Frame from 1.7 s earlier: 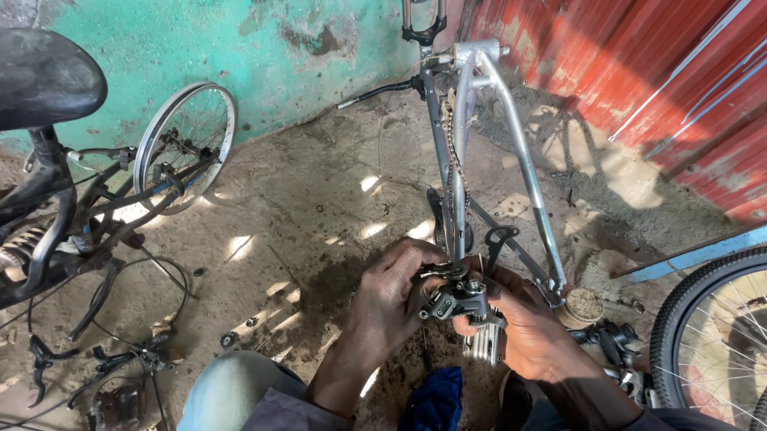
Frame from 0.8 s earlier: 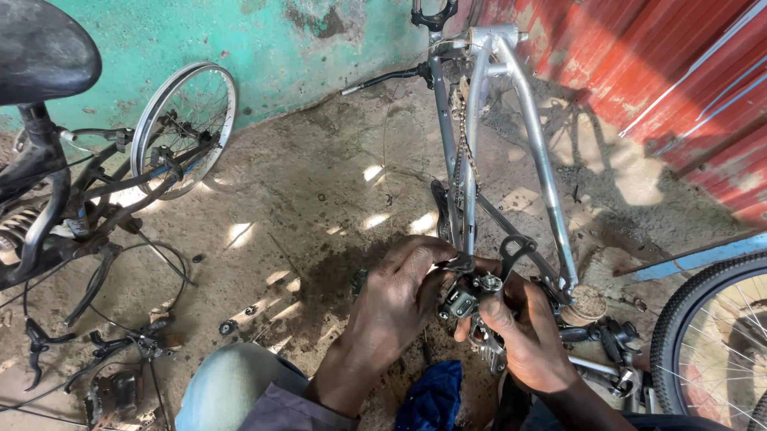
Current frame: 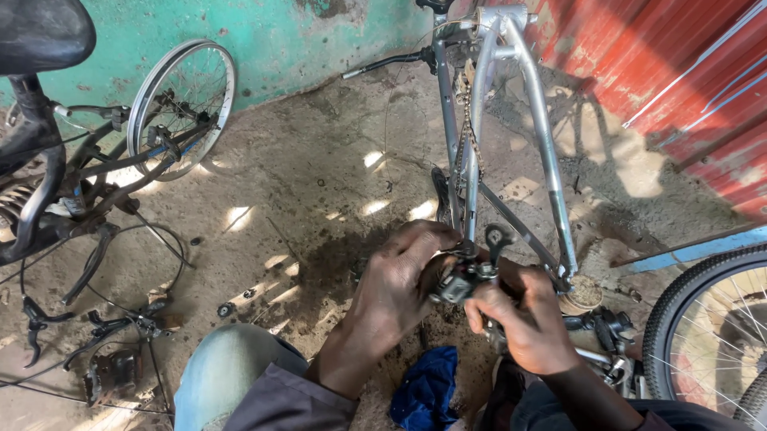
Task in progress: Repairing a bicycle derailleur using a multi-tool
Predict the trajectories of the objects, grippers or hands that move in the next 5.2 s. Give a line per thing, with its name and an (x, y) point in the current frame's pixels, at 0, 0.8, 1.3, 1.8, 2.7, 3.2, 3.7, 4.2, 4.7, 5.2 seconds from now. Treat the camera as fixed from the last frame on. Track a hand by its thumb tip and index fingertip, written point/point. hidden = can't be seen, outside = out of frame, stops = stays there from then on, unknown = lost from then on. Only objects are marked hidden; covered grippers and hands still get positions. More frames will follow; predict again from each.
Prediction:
black and silver rear derailleur: (459, 278) (455, 277) (462, 280) (476, 273) (473, 289) (474, 292) (474, 290) (457, 279) (431, 268) (457, 285)
folding multi-tool: (495, 333) (488, 339) (497, 305) (502, 298) (508, 299) (510, 305) (502, 306) (496, 293) (566, 279) (542, 284)
dark metal derailleur cage plate: (496, 243) (495, 247) hidden hidden hidden hidden hidden hidden (514, 230) (504, 248)
left hand: (455, 273)/(450, 251) (440, 285)/(462, 245) (441, 249)/(466, 257) (464, 275)/(471, 243) (453, 283)/(470, 249) (463, 291)/(480, 250) (458, 291)/(477, 250) (447, 264)/(445, 246) (413, 256)/(415, 250) (449, 289)/(459, 269)
right hand: (482, 290)/(458, 293) (469, 297)/(468, 308) (454, 312)/(459, 278) (457, 292)/(468, 284) (460, 307)/(477, 265) (465, 311)/(474, 271) (459, 313)/(470, 269) (439, 300)/(461, 271) (522, 280)/(522, 270) (497, 271)/(523, 273)

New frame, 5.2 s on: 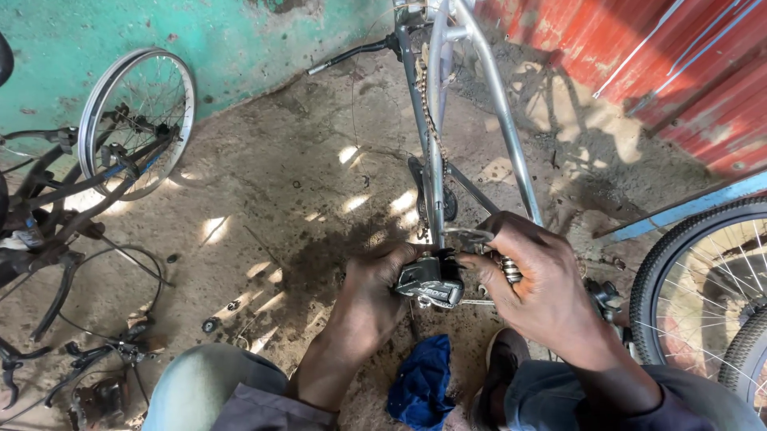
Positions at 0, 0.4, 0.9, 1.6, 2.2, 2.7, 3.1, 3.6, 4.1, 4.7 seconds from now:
black and silver rear derailleur: (429, 279) (432, 276) (418, 269) (412, 286) (419, 284) (427, 300) (436, 323) (439, 331) (448, 336) (440, 324)
folding multi-tool: (509, 269) (513, 257) (515, 270) (498, 299) (464, 338) (466, 336) (482, 341) (482, 343) (489, 333) (479, 341)
dark metal derailleur cage plate: (470, 237) (486, 222) (494, 238) (468, 282) (492, 249) (473, 239) (482, 246) (470, 246) (480, 244) (474, 243)
left hand: (422, 283)/(429, 262) (403, 259)/(429, 261) (403, 277)/(415, 246) (413, 281)/(404, 244) (393, 281)/(411, 238) (420, 282)/(418, 254) (435, 291)/(438, 263) (442, 311)/(441, 263) (426, 303)/(439, 258) (434, 278)/(439, 255)
right hand: (465, 262)/(489, 260) (473, 242)/(474, 231) (480, 263)/(466, 255) (469, 293)/(443, 268) (460, 285)/(448, 269) (454, 277)/(441, 273) (475, 299)/(475, 260) (463, 286)/(450, 272) (464, 288)/(449, 273) (470, 283)/(467, 276)

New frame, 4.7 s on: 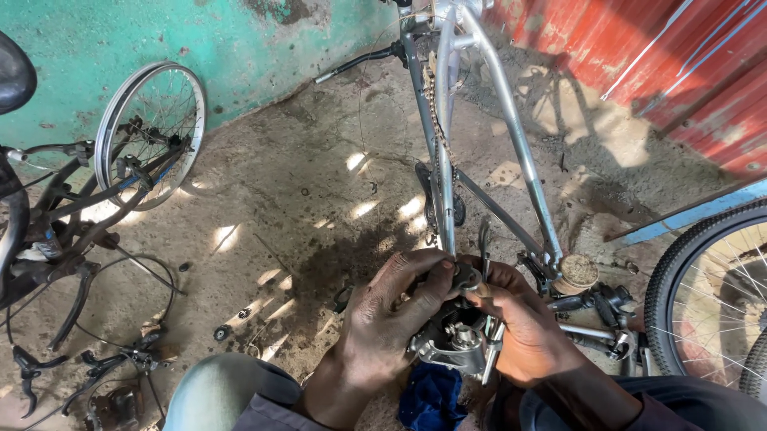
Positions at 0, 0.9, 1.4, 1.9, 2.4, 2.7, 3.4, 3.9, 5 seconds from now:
black and silver rear derailleur: (453, 333) (433, 325) (432, 342) (435, 356) (456, 347) (390, 339) (406, 336) (431, 390) (437, 387)
folding multi-tool: (493, 348) (516, 291) (527, 296) (528, 301) (538, 298) (459, 340) hidden hidden hidden
dark metal derailleur cage plate: (484, 249) (519, 245) (528, 263) (525, 271) (548, 262) hidden hidden hidden (497, 344)
left hand: (446, 288)/(450, 265) (439, 294)/(440, 270) (443, 306)/(445, 284) (454, 313)/(448, 297) (452, 331)/(462, 297) (382, 323)/(400, 279) (401, 287)/(417, 280) (430, 333)/(445, 310) (412, 373)/(410, 366)
right hand: (482, 290)/(478, 283) (475, 295)/(471, 270) (476, 307)/(476, 296) (479, 319)/(470, 295) (496, 317)/(484, 286) (455, 289)/(447, 269) (402, 327)/(390, 319) (403, 276)/(378, 266) (473, 359)/(459, 346)

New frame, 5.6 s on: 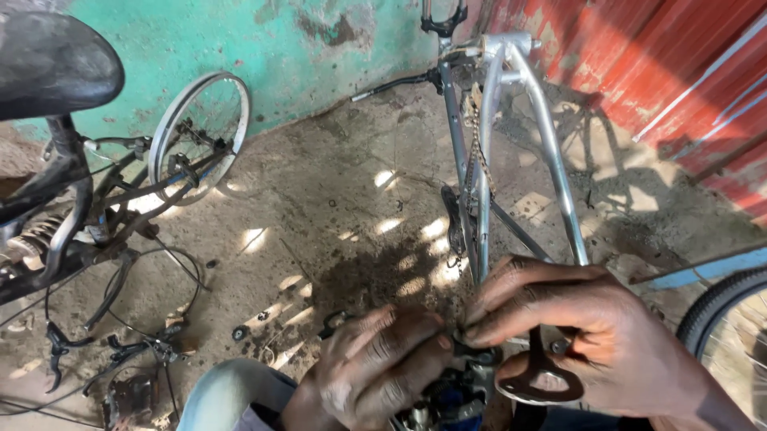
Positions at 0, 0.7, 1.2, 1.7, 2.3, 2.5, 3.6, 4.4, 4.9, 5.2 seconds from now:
black and silver rear derailleur: (458, 389) (475, 369) (460, 370) (442, 378) (438, 378) (438, 378) (442, 390) (401, 338) (404, 314) (399, 317)
dark metal derailleur cage plate: (537, 374) (499, 333) (490, 312) (482, 325) (481, 320) (484, 322) (493, 338) (454, 326) (448, 319) (445, 319)
left hand: (433, 376)/(446, 349) (442, 378)/(448, 360) (440, 362)/(440, 349) (432, 353)/(429, 345) (432, 345)/(432, 325) (431, 345)/(436, 325) (462, 363)/(445, 348) (418, 338)/(413, 306) unknown
right hand: (497, 378)/(482, 346) (536, 330)/(495, 327) (519, 319)/(485, 308) (501, 333)/(478, 323) (503, 321)/(481, 322) (505, 319)/(480, 320) (521, 354)/(482, 341) (475, 365)/(471, 328) (460, 367)/(461, 323) (460, 362)/(461, 321)

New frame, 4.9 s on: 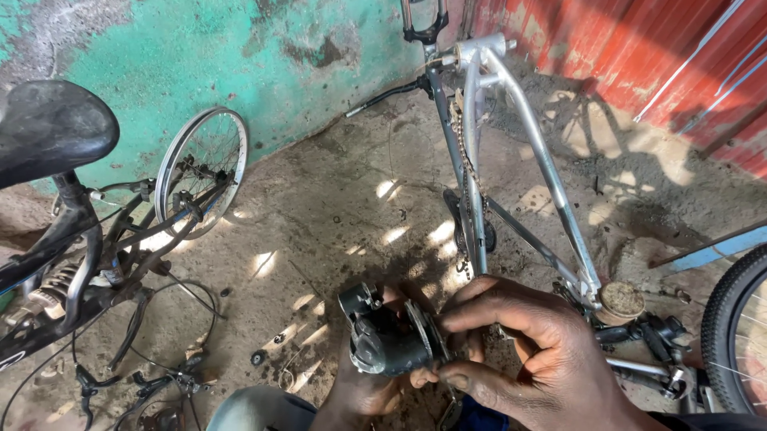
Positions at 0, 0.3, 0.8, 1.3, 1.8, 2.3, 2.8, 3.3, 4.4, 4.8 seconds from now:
black and silver rear derailleur: (389, 335) (385, 338) (385, 344) (385, 345) (385, 342) (385, 347) (383, 338) (364, 325) (354, 329) (362, 330)
dark metal derailleur cage plate: (434, 335) (431, 335) (432, 337) (430, 340) (430, 338) (434, 340) (429, 325) (404, 328) (397, 331) (415, 325)
right hand: (450, 383)/(447, 338) (450, 378)/(446, 336) (449, 380)/(447, 343) (447, 383)/(443, 342) (440, 385)/(443, 347) (442, 382)/(449, 346) (443, 370)/(446, 335) (426, 371)/(422, 334) (440, 345)/(451, 325) (448, 328)/(447, 300)

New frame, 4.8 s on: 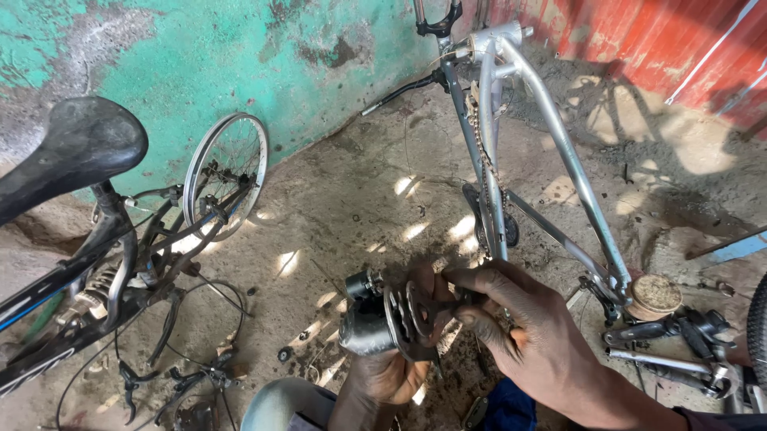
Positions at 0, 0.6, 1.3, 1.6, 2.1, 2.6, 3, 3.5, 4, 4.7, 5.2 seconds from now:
black and silver rear derailleur: (376, 318) (429, 342) (441, 356) (441, 348) (441, 321) (440, 306) (486, 255) (466, 273) (458, 275) (453, 280) (444, 276)
dark metal derailleur cage plate: (429, 314) (497, 252) (541, 357) (542, 360) (534, 317) (547, 312) (584, 267) (557, 279) (507, 289) (502, 311) (519, 273)
left hand: (408, 332)/(413, 276) (393, 291)/(432, 300) (433, 382)/(450, 338) (428, 378)/(461, 307) (437, 340)/(449, 273) (416, 299)/(425, 279) (466, 301)/(448, 285) (467, 306)/(447, 293) (465, 302)/(465, 279) (465, 303)/(467, 290) (442, 304)/(434, 271)
right hand: (462, 316)/(461, 289) (494, 281)/(482, 279) (489, 375)/(479, 366) (488, 370)/(477, 364) (468, 354)/(472, 334) (477, 324)/(487, 315) (509, 278)/(517, 269) (484, 304)/(488, 295) (471, 302)/(479, 283) (466, 303)/(476, 283) (482, 294)/(504, 295)

